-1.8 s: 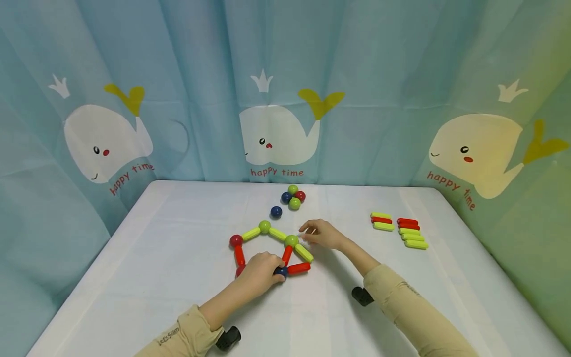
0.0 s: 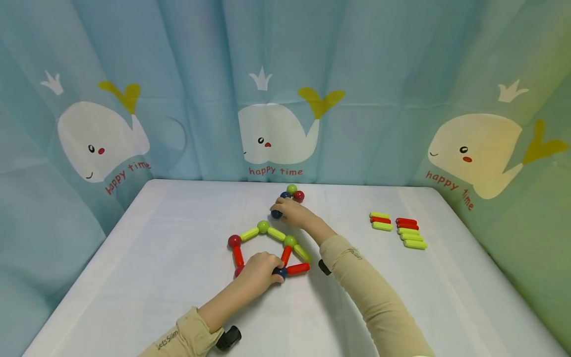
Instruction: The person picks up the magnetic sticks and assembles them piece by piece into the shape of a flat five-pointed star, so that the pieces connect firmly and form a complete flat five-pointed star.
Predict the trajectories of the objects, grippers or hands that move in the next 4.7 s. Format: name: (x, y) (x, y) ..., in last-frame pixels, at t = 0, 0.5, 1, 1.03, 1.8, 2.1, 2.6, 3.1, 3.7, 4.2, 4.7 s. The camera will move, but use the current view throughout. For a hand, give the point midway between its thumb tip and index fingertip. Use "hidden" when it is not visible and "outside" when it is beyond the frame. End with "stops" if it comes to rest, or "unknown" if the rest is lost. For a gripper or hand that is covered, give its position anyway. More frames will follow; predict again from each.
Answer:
magnetic stick and ball frame: (265, 250) (265, 251) (265, 251) (265, 251) (265, 251) (265, 252) (269, 252) (270, 253) (284, 259) (274, 265) (263, 260)
dark blue ball: (276, 212) (278, 213) (284, 216) (284, 216) (312, 234) (318, 250) (317, 265) (316, 266) (312, 302) (275, 315) (244, 302)
left hand: (294, 278) (294, 277) (294, 277) (294, 278) (295, 278) (295, 275) (294, 275) (295, 276) (289, 281) (266, 277) (257, 263)
right hand: (287, 215) (288, 217) (293, 219) (294, 219) (322, 234) (328, 249) (327, 266) (327, 268) (330, 302) (348, 280) (391, 229)

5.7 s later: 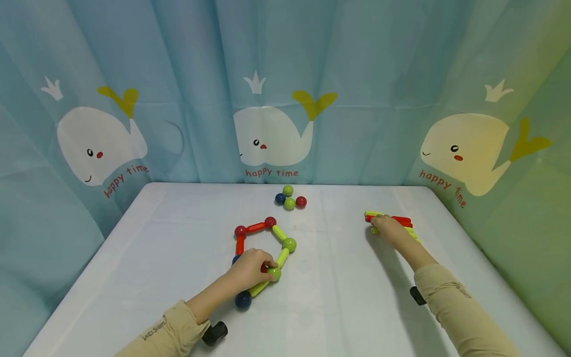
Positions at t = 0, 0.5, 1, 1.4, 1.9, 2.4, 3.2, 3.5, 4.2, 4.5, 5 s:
lime green magnetic stick: (375, 230) (359, 225) (333, 239) (306, 257) (294, 270) (295, 274) stops
lime green magnetic stick: (373, 213) (373, 213) (373, 213) (373, 213) (373, 213) (373, 213) (371, 214) (370, 214) (365, 211) (356, 206) (332, 213)
right hand: (386, 230) (370, 227) (344, 241) (316, 259) (305, 273) (313, 266) (377, 219) (388, 213) (382, 210) (371, 207) (343, 215)

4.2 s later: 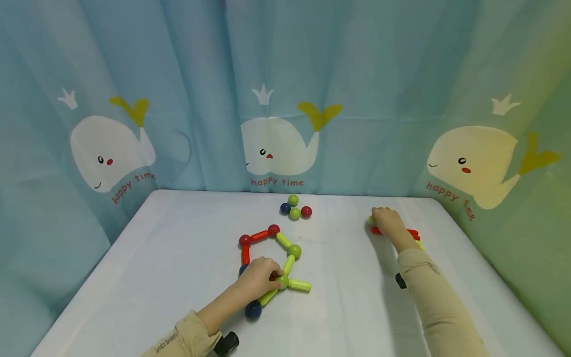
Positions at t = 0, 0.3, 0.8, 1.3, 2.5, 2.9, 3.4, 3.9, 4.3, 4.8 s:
lime green magnetic stick: (371, 221) (362, 216) (338, 223) (307, 255) (303, 260) stops
lime green ball: (294, 213) (294, 213) (294, 213) (294, 213) (294, 213) (294, 213) (294, 213) (301, 221) (304, 226) (314, 245)
right hand: (388, 221) (377, 218) (348, 225) (318, 255) (311, 252) (312, 221) (305, 214) (310, 223) (313, 228) (322, 247)

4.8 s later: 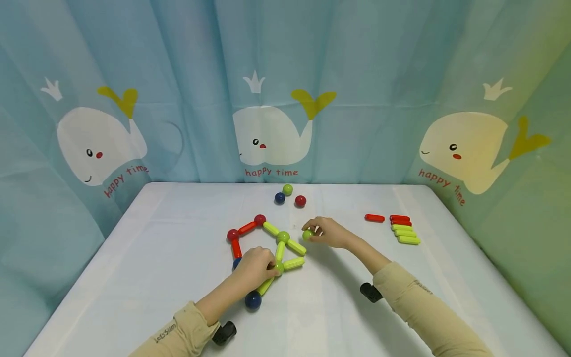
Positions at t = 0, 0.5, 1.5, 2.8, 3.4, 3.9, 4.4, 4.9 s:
dark blue ball: (253, 299) (253, 299) (253, 299) (221, 264) (222, 260) stops
lime green magnetic stick: (294, 263) (294, 263) (293, 262) (268, 284) (264, 282) (267, 286) stops
lime green magnetic stick: (296, 247) (296, 247) (295, 247) (287, 278) stops
lime green ball: (308, 234) (310, 257) (308, 256) (282, 298) (275, 297) stops
lime green magnetic stick: (409, 240) (409, 240) (409, 240) (409, 240) (409, 240) (409, 240) (407, 240) (384, 241)
left hand: (285, 274) (285, 274) (288, 276) (245, 262) (249, 258) (286, 263) (299, 264) (300, 264)
right hand: (317, 236) (321, 257) (316, 257) (309, 296) (342, 273) (384, 248) (421, 243) (396, 245)

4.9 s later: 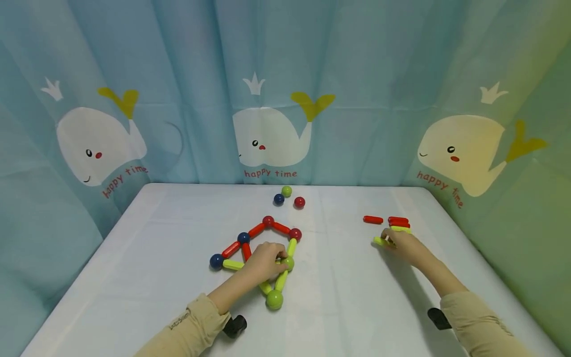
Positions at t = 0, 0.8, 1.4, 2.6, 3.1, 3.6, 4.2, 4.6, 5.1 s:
lime green magnetic stick: (383, 242) (306, 261) stops
lime green magnetic stick: (403, 235) (403, 235) (403, 235) (402, 235) (398, 238) (364, 236) (306, 238) stops
right hand: (395, 246) (320, 262) (348, 250) (417, 239) (412, 241) (377, 239) (318, 239) stops

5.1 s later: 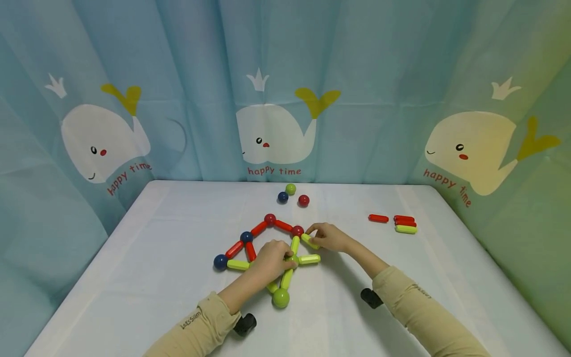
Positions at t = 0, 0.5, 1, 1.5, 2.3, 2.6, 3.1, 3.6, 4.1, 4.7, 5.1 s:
red ball: (303, 200) (303, 200) (303, 200) (303, 201) (309, 208) (305, 210) (298, 213) (290, 217) stops
lime green ball: (291, 189) (291, 189) (291, 189) (291, 189) (291, 189) (291, 189) (291, 189) (291, 189) (300, 196) (311, 204) (320, 228)
right hand: (319, 238) (319, 238) (321, 213) (316, 205) (318, 209) (303, 202) (289, 199) (290, 201) (298, 191) (319, 206) (329, 230)

